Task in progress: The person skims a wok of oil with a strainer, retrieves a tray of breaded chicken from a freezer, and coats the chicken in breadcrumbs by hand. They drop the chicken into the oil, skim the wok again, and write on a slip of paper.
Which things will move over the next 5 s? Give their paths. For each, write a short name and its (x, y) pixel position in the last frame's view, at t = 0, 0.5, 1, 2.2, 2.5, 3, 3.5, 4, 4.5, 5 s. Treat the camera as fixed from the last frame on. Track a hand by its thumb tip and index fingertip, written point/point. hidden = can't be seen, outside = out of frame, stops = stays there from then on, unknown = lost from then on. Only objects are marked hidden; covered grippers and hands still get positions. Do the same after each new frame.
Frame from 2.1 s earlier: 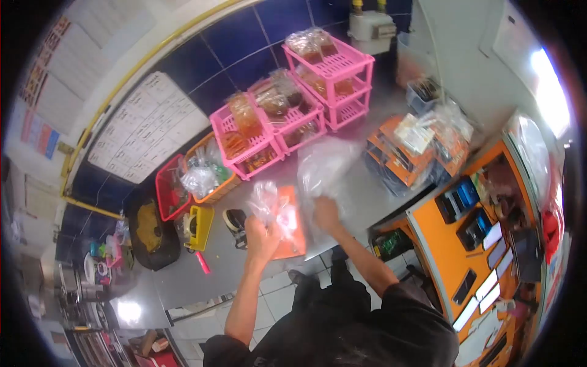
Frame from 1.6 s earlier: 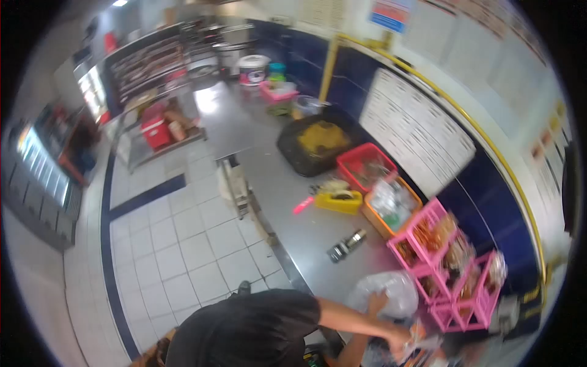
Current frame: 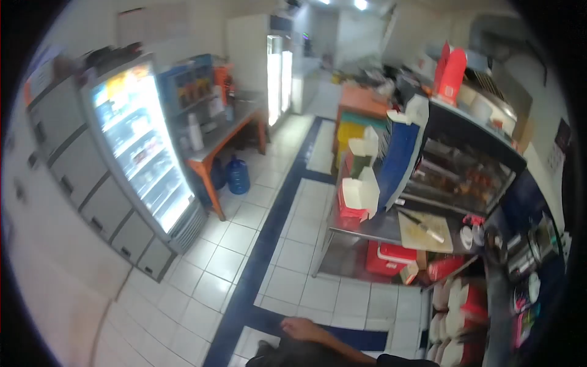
left hand: (236, 348)/(233, 349) (230, 200)/(229, 201) (275, 145)/(272, 148) (411, 104)/(412, 105) (424, 99)/(424, 100) (436, 92)/(437, 93) (439, 94)/(440, 95) (437, 103)/(438, 103) (436, 95)/(435, 95) (437, 96)/(437, 96)
right hand: (287, 316)/(286, 313) (282, 169)/(282, 171) (327, 130)/(329, 130) (411, 129)/(411, 130) (431, 111)/(431, 112) (445, 101)/(445, 101) (445, 104)/(446, 105) (434, 96)/(434, 97) (435, 104)/(436, 106) (429, 103)/(435, 106)

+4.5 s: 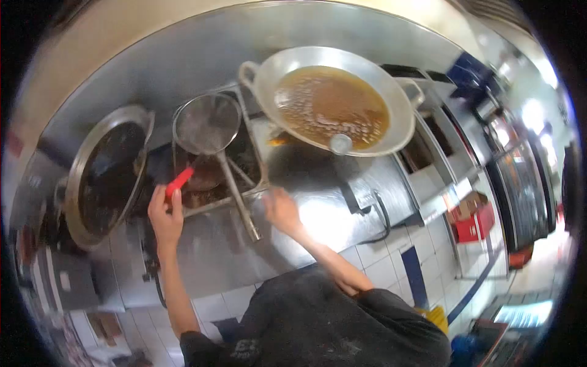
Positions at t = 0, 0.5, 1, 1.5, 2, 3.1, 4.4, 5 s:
long-handled mesh strainer: (214, 142) (210, 142) (217, 139) (230, 64) (390, 64) (327, 107) (260, 40) (205, 126)
red-handled tongs: (187, 174) (198, 150) (175, 195) (204, 206) (200, 196) (203, 191) (203, 191) (199, 201)
left hand: (178, 189)/(176, 192) (193, 174)/(187, 172) (179, 234)/(176, 232) (203, 237)/(199, 236) (193, 215)/(188, 214) (195, 219)/(187, 214) (233, 248)/(229, 245) (200, 224)/(196, 220)
right hand: (264, 198)/(273, 192) (225, 233)/(236, 198) (258, 223)/(260, 212) (273, 210)/(279, 205) (421, 160)/(427, 165) (395, 172)/(392, 183) (320, 204)/(314, 208) (277, 217)/(286, 212)

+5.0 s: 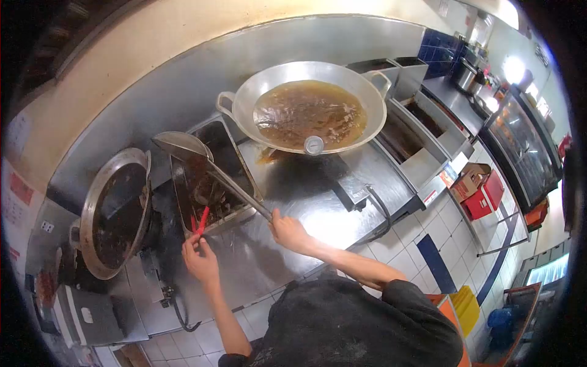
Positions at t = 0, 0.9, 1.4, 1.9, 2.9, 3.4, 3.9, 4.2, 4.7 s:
long-handled mesh strainer: (197, 156) (209, 167) (215, 168) (232, 61) (277, 78) (293, 105) (347, 99) (350, 92) (318, 94)
red-handled tongs: (202, 222) (209, 210) stops
left hand: (201, 238)/(198, 235) (251, 223)/(259, 228) (264, 229)/(272, 233) (234, 170)/(239, 180) (207, 114)/(212, 92) (244, 155)/(241, 134) (292, 142)/(284, 126) (298, 138)/(291, 124) (293, 179)/(284, 177)
right hand: (271, 223)/(278, 217) (360, 214)/(362, 215) (364, 201)/(361, 205) (367, 213)/(365, 225) (388, 240)/(385, 245) (384, 246)/(382, 251) (385, 245)/(382, 249) (388, 244)/(385, 248) (389, 241)/(386, 245)

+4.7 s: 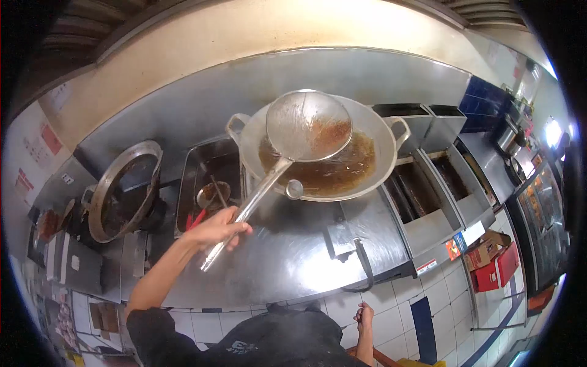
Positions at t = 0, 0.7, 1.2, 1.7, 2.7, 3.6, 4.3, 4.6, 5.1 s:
long-handled mesh strainer: (299, 140) (167, 148) (193, 180) (204, 172) (284, 116) (350, 149) (208, 105) (179, 149) (196, 176)
left hand: (247, 221)/(246, 215) (165, 228)/(157, 217) (179, 249)/(170, 238) (185, 245)/(177, 236) (233, 171)/(235, 147) (288, 187)/(295, 175) (189, 202)/(188, 188) (171, 229)/(161, 215) (184, 242)/(175, 227)
right hand: (363, 300)/(359, 302) (352, 297)/(348, 300) (355, 295)/(351, 298) (357, 295)/(352, 299) (373, 309)/(368, 312) (373, 309)/(369, 311) (359, 319)/(355, 321) (359, 323)/(356, 326) (362, 318)/(359, 320)

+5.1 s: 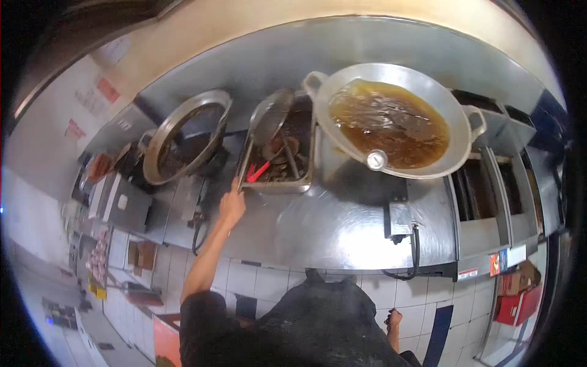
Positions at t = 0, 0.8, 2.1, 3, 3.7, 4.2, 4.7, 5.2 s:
long-handled mesh strainer: (265, 127) (350, 79) (370, 81) (225, 145) hidden hidden hidden hidden
left hand: (242, 191)/(235, 175) (308, 128)/(303, 110) (315, 152)/(319, 152) (241, 196)/(239, 183) (173, 281)/(174, 279) (117, 318)/(119, 319) (110, 326)/(113, 328) (107, 353)/(110, 354)
right hand: (392, 307)/(389, 309) (395, 307)/(390, 310) (388, 307)/(385, 308) (321, 276)/(321, 281) (180, 256)/(183, 260) (117, 294)/(118, 292) (108, 315)/(109, 313) (91, 310)/(92, 307)

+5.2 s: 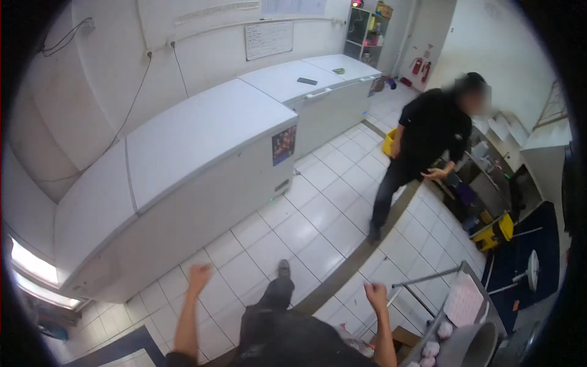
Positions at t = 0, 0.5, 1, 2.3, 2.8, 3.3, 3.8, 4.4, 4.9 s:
black smartphone: (307, 81) (307, 81) (306, 78) (254, 110) hidden hidden hidden hidden hidden
left hand: (208, 264)/(206, 270) (282, 149)/(278, 155) (281, 182)/(275, 191) (279, 214)/(280, 217) unknown
right hand: (366, 282)/(371, 288) (317, 105)/(319, 105) (306, 83)/(309, 77) (254, 114)/(256, 110) unknown

